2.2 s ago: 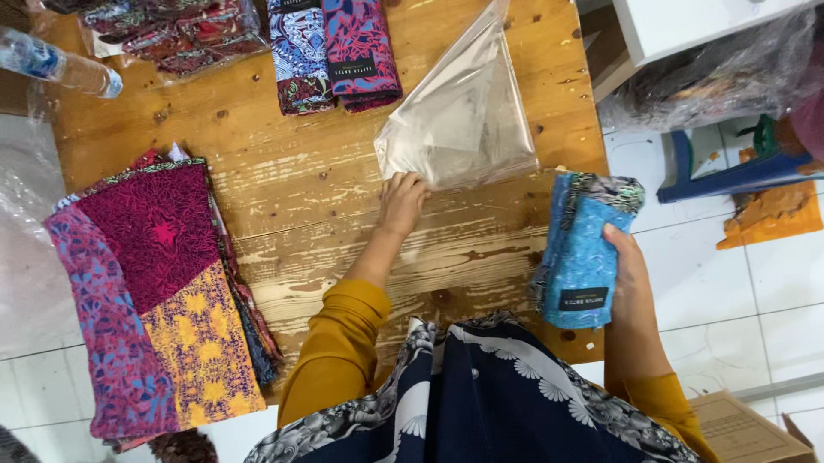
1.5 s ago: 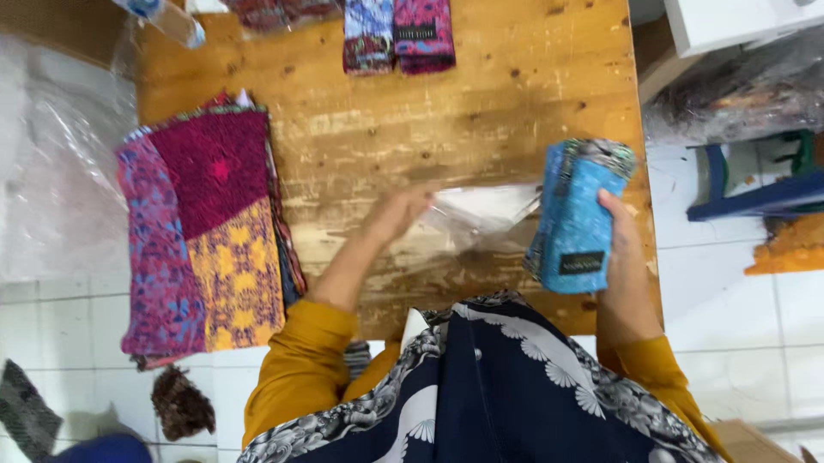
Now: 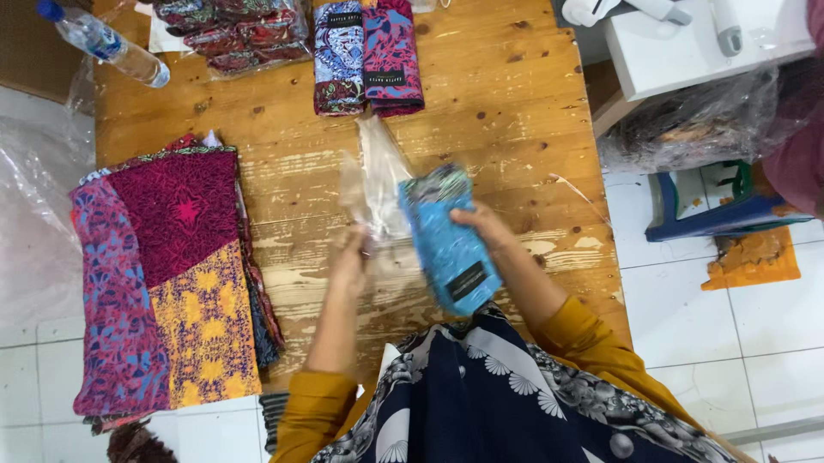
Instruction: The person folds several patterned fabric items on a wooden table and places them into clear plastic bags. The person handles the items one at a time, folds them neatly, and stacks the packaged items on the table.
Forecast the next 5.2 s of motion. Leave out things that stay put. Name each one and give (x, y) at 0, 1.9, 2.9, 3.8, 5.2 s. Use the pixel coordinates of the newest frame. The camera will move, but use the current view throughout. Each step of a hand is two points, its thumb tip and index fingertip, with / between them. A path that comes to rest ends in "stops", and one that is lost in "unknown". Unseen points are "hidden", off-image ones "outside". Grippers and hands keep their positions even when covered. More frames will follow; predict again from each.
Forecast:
folded blue patterned fabric bundle: (448, 239) hidden (458, 225) (470, 254) (413, 305)
clear plastic bag: (380, 193) (225, 228) (219, 303) (244, 283) (355, 223)
left hand: (362, 228)/(367, 226) (162, 282)/(155, 273) (182, 339)/(182, 330) (242, 290)/(218, 256) (380, 263)/(374, 240)

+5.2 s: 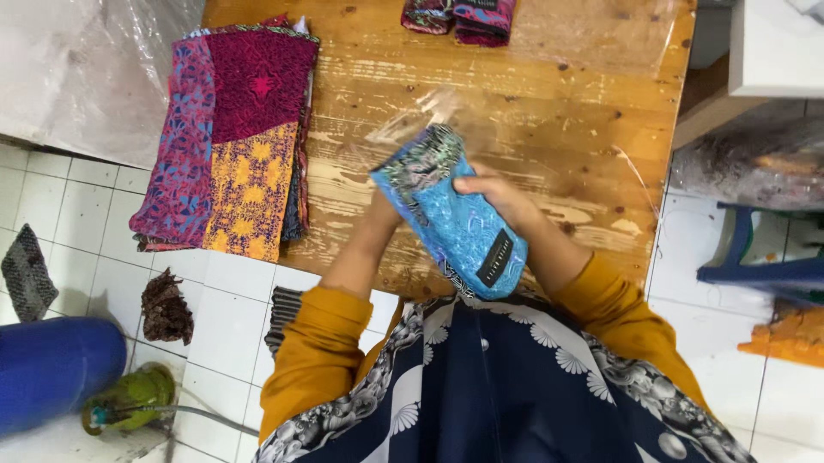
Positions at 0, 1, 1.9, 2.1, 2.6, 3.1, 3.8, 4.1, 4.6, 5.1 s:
folded blue patterned fabric bundle: (451, 215) (471, 220) (446, 226) (452, 236) (440, 209) (419, 194) (402, 178) (399, 177) (443, 164) (435, 161)
clear plastic bag: (425, 129) (427, 150) (424, 165) (420, 154) (436, 154) (402, 159) (393, 154) (388, 157) (455, 178) (451, 173)
left hand: (434, 174)/(436, 150) (446, 232)/(476, 212) (438, 227)/(409, 214) (471, 220)/(468, 189) (396, 210)/(396, 207) (418, 224)/(423, 231) (472, 205)/(473, 183) (470, 185)/(472, 180) (393, 162)/(405, 170) (391, 171)/(422, 175)
right hand: (462, 188)/(440, 177) (470, 200)/(472, 192) (467, 248)/(463, 232) (470, 250)/(466, 235) (462, 222)/(461, 218) (449, 197)/(450, 195) (457, 199)/(454, 189) (456, 199)/(455, 188) (483, 182)/(486, 173) (478, 184)/(478, 176)

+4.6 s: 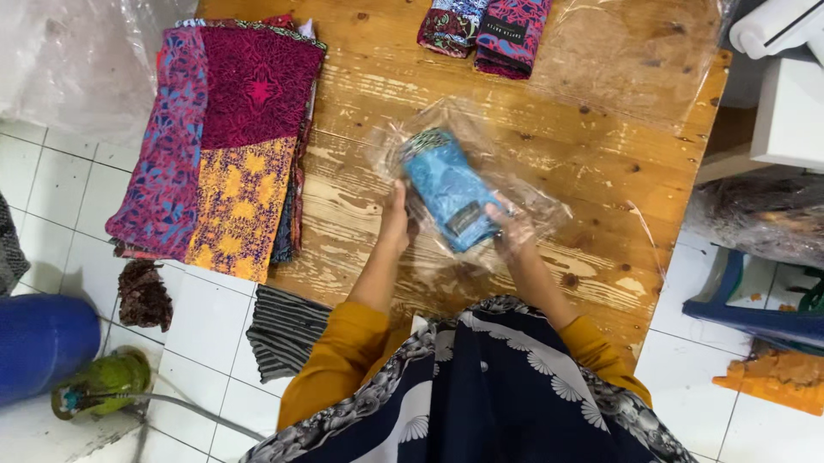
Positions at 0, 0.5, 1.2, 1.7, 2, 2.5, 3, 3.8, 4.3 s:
folded blue patterned fabric bundle: (449, 188) (441, 187) (477, 145) (494, 148) (493, 137) (493, 137) (494, 129) (478, 152) (469, 158)
clear plastic bag: (461, 195) (457, 191) (470, 180) (481, 179) (486, 178) (472, 173) (479, 174) (470, 196) (464, 190)
left hand: (397, 178)/(409, 183) (394, 187)/(426, 189) (444, 199)/(457, 193) (458, 202)/(470, 197) (463, 202)/(476, 199) (451, 211)/(457, 205) (470, 177)/(466, 151) (467, 171)/(467, 144) (439, 171)/(426, 139)
right hand: (490, 203)/(494, 190) (484, 206)/(485, 194) (522, 168)/(534, 157) (545, 187)/(556, 170) (523, 224)/(519, 216) (503, 222)/(502, 207) (512, 206)/(493, 197) (478, 182)/(489, 150) (485, 166)/(504, 131)

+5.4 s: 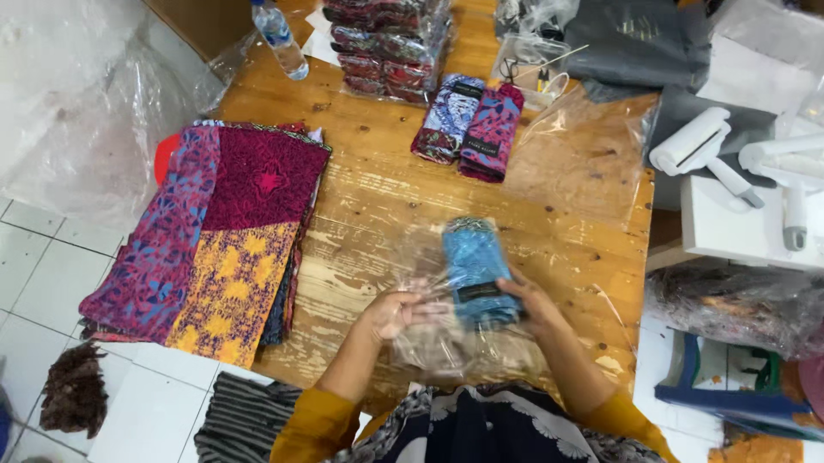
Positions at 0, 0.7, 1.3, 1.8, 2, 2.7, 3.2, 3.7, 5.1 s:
folded blue patterned fabric bundle: (479, 273) (483, 209) (503, 126) (563, 81) (620, 108) (572, 89) (537, 75) (524, 64) hidden
clear plastic bag: (453, 302) (450, 238) (467, 147) (521, 102) (586, 129) (561, 110) (517, 90) (505, 80) hidden
pink, magenta and yellow patchwork tote bag: (216, 234) (216, 234) (216, 234) (216, 234) (216, 234) (216, 234) (216, 234) (216, 234) (191, 254)
left hand: (421, 297)/(433, 287) (395, 240)/(407, 225) (408, 155)/(405, 132) (413, 242)/(402, 225) (417, 247)/(406, 232) (420, 249)/(410, 234) (419, 249)/(409, 236) (411, 265)/(399, 248) (207, 335)/(210, 345)
right hand: (500, 284)/(498, 269) (507, 230)/(502, 206) (520, 144)/(522, 124) (587, 104)/(589, 86) (645, 106)/(667, 98) (617, 91)/(624, 89) (552, 67)/(564, 51) (431, 233)/(423, 218) (232, 366)/(225, 322)

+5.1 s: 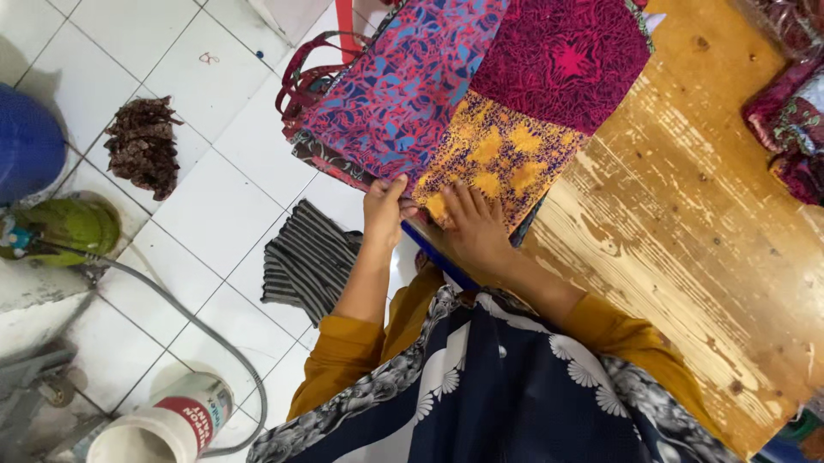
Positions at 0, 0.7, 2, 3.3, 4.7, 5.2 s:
pink, magenta and yellow patchwork tote bag: (476, 96) (485, 80) (476, 108) (656, 323) (593, 322) (601, 332)
left hand: (399, 180)/(394, 189) (300, 119)/(332, 121) (335, 154)/(329, 141) (526, 291)/(512, 279) (525, 202)/(511, 189) (594, 166)/(590, 158)
right hand: (447, 238)/(453, 187) (523, 162)/(514, 160) (598, 173)/(605, 170) (700, 439)/(709, 436) (776, 356)/(772, 354) (783, 275)/(793, 272)

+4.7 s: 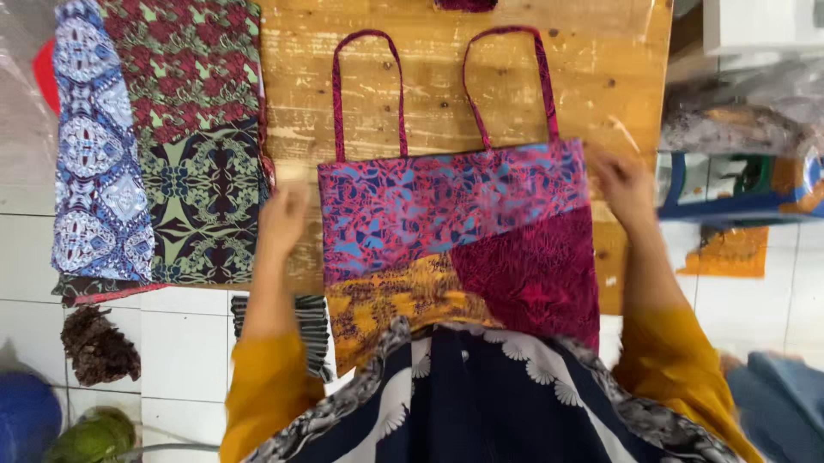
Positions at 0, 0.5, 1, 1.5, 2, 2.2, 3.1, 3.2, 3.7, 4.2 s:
pink, magenta and yellow patchwork tote bag: (457, 251) (470, 254) (451, 244) (441, 252) (448, 238) (446, 234) (454, 203) (451, 201) (444, 193) (447, 201)
left hand: (309, 205)/(300, 202) (348, 140)/(343, 137) (387, 242)/(377, 213) (323, 326)/(302, 320) (332, 327)/(318, 304) (316, 324)/(319, 293) (314, 204)/(310, 199) (312, 202)/(306, 199) (314, 198)/(301, 198) (477, 153)/(468, 129)
right hand: (601, 173)/(602, 173) (554, 107)/(560, 99) (499, 240)/(503, 206) (550, 315)/(568, 301) (584, 325)/(604, 315) (594, 321)/(595, 299) (570, 147)/(573, 141) (568, 143)/(570, 138) (546, 121)/(548, 115) (549, 130)/(552, 125)

